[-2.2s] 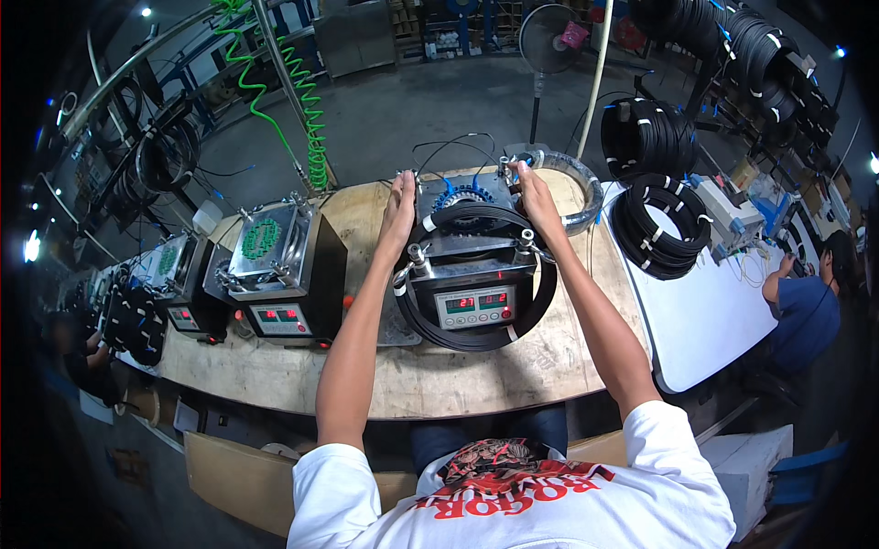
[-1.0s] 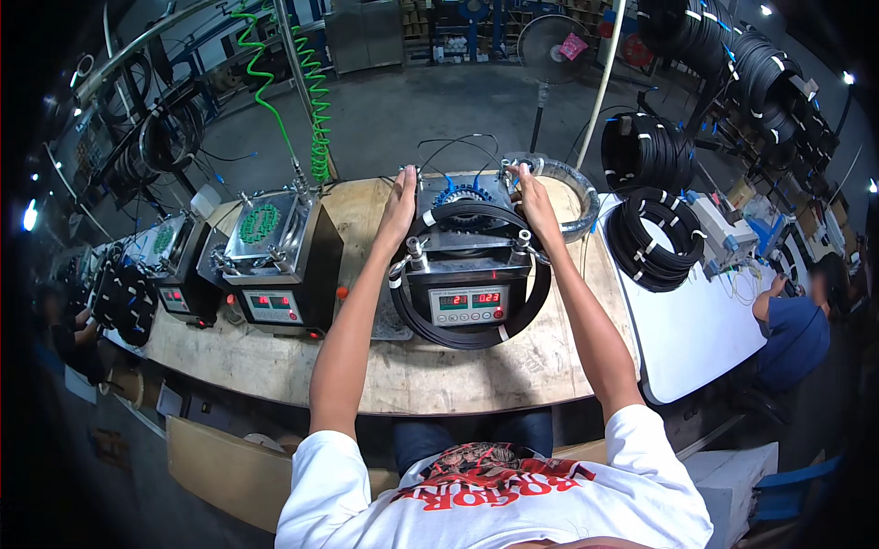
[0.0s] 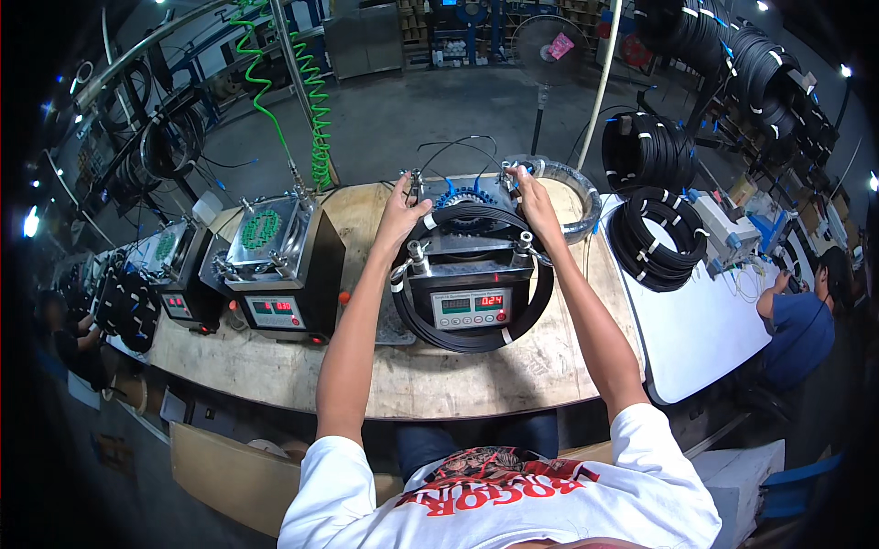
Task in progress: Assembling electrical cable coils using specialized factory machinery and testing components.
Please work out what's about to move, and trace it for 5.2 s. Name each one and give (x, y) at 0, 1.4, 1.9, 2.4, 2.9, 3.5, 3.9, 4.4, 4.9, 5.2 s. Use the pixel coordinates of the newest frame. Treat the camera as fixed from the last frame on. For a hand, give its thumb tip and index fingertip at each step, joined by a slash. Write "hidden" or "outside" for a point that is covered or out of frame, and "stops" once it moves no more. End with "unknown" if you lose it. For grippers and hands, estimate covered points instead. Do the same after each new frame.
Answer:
right hand: (523, 170)/(508, 172) (503, 201)/(503, 175) stops

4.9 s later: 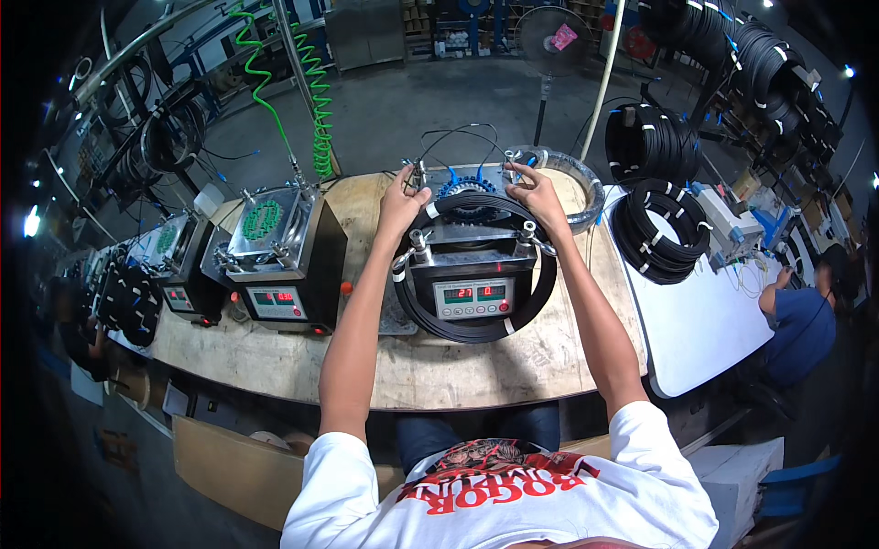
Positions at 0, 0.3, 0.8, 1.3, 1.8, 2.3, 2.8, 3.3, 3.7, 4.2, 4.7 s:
right hand: (505, 188)/(505, 169) (505, 190)/(505, 169) (505, 187)/(504, 167) (506, 187)/(505, 166) (508, 187)/(509, 165) (509, 187)/(511, 159) (522, 153)/(512, 156) (515, 144)/(516, 155) (514, 149)/(516, 139) (493, 158)/(495, 142) (520, 182)/(519, 162)

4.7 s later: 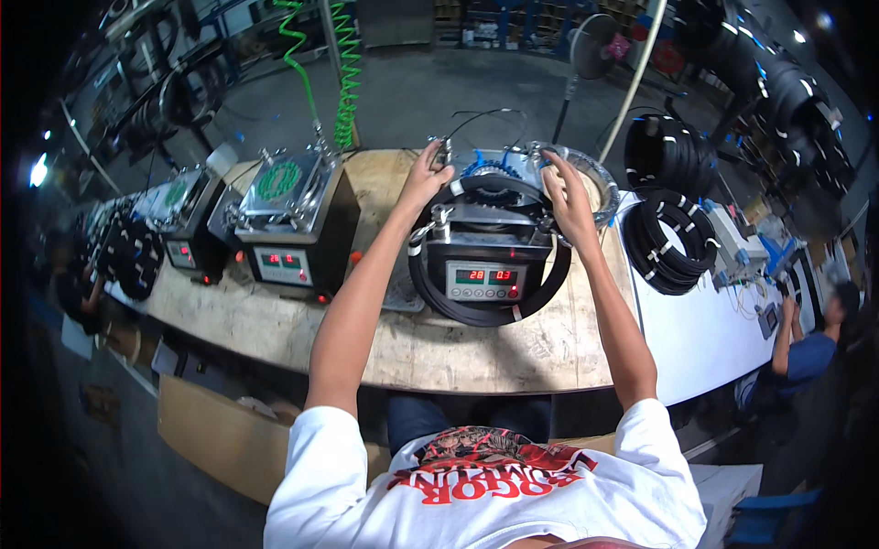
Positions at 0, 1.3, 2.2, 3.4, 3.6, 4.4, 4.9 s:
left hand: (452, 168)/(438, 140) (442, 124)/(470, 141) (422, 226)/(423, 218) (459, 247)/(427, 206) stops
right hand: (547, 173)/(547, 154) (564, 204)/(575, 183) (569, 221)/(572, 192) (566, 224)/(575, 227) (558, 242)/(577, 232) (547, 195)/(556, 173) (504, 168)/(507, 156)

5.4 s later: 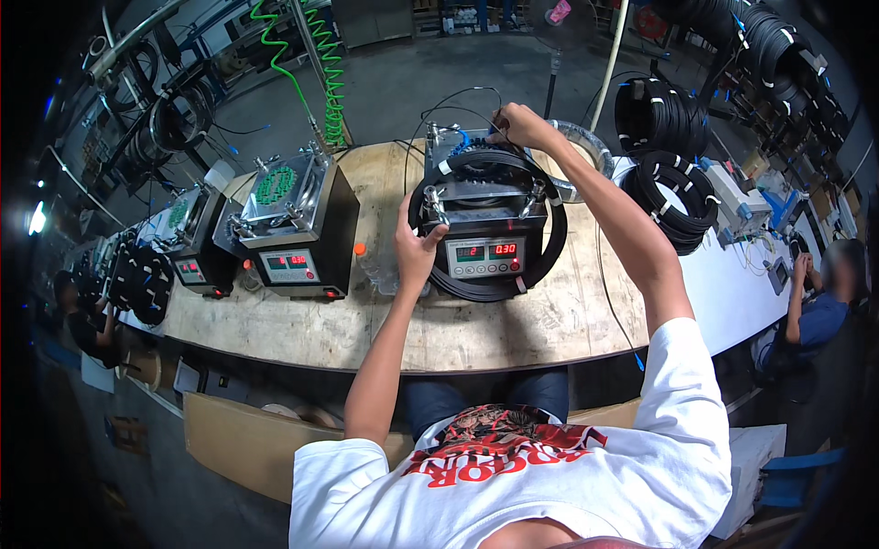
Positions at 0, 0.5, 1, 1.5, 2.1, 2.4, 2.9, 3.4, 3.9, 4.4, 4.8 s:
left hand: (454, 228)/(418, 192) (456, 227)/(419, 192) (453, 227)/(420, 193) (457, 227)/(420, 191) (456, 229)/(418, 193) (453, 229)/(415, 194) (452, 230)/(418, 195) (451, 187)/(433, 165) (467, 145)/(460, 139) (467, 140)/(460, 133) (457, 122)/(455, 120)
right hand: (491, 140)/(499, 131) (489, 142)/(495, 131) (494, 136)/(497, 128) (492, 146)/(502, 132) (498, 135)/(496, 129) (496, 132)/(495, 128) (488, 128)/(489, 123) (521, 113)/(531, 117) (513, 115)/(520, 114) (511, 113)/(517, 111) (518, 111)/(522, 109)

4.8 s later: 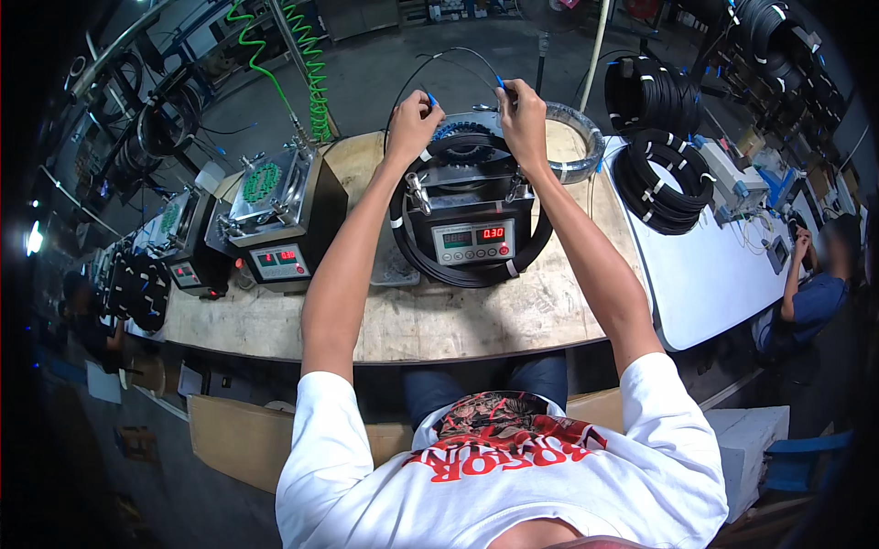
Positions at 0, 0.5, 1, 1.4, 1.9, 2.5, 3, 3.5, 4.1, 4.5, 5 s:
black cable coil with white tape and blue connectors: (472, 210) (471, 211) (476, 212) (474, 210) (474, 201) (483, 341) stops
square metal fixture plate with blue ring: (464, 143) (464, 143) (464, 143) (464, 143) (464, 143) (464, 143) (464, 143) (464, 143) (446, 115) (428, 107) (409, 103)
left hand: (439, 108)/(437, 106) (393, 125)/(400, 113) (352, 166)/(358, 138) (389, 238)/(389, 213) (412, 226)/(392, 199) (420, 345)/(408, 319) (430, 339)/(419, 326) (403, 203)/(403, 188) (423, 148)/(420, 129) (412, 139)/(399, 153) (392, 135)/(394, 136)
right hand: (500, 93)/(505, 91) (495, 71)/(478, 47) (543, 113)/(522, 86) (567, 209)/(552, 175) (548, 188)/(551, 163) (551, 321)/(556, 302) (542, 318)/(548, 306) (532, 154)/(528, 160) (482, 90)/(484, 100) (477, 102)/(479, 99) (504, 116)/(508, 116)

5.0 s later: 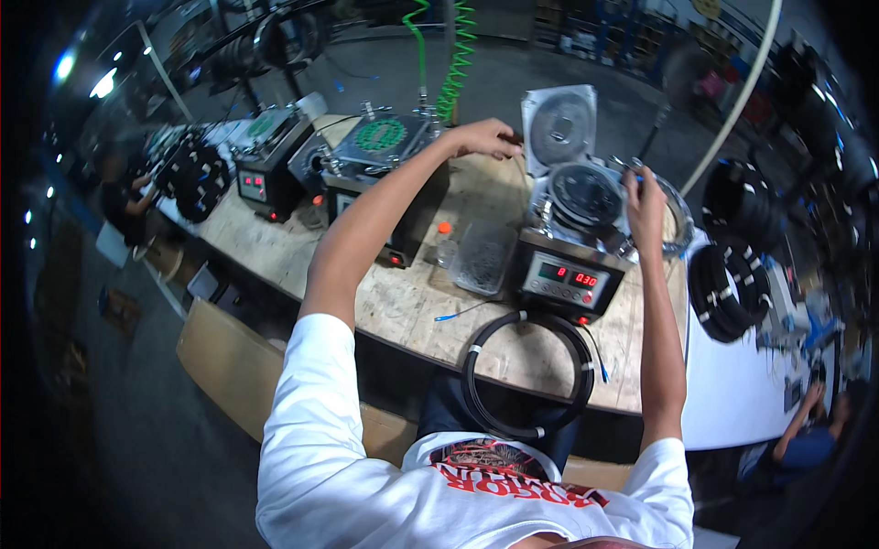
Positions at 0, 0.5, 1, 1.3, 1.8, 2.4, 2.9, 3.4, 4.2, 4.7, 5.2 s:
metal spray gun on green coiled hose: (423, 104) (423, 104) (445, 73) (449, 101) (491, 157) (633, 135) (603, 145) (630, 149) (597, 143) (586, 130) (619, 123)
left hand: (521, 147)/(520, 148) (434, 57)/(435, 46) (451, 9)/outside outside outside (531, 31)/(537, 25) (541, 156)/(536, 139) (541, 177)/(534, 142) (539, 181)/(530, 136) (550, 181)/(522, 129) (552, 179)/(522, 127)
right hand: (633, 175)/(634, 176) (639, 179)/(640, 182) (638, 181)/(641, 182) (627, 176)/(631, 163) (459, 178)/(503, 138) (619, 137)/(615, 144) (585, 149)/(580, 157) (614, 149)/(610, 157) (580, 143)/(573, 147) (573, 125)/(565, 133) (608, 110)/(600, 116)

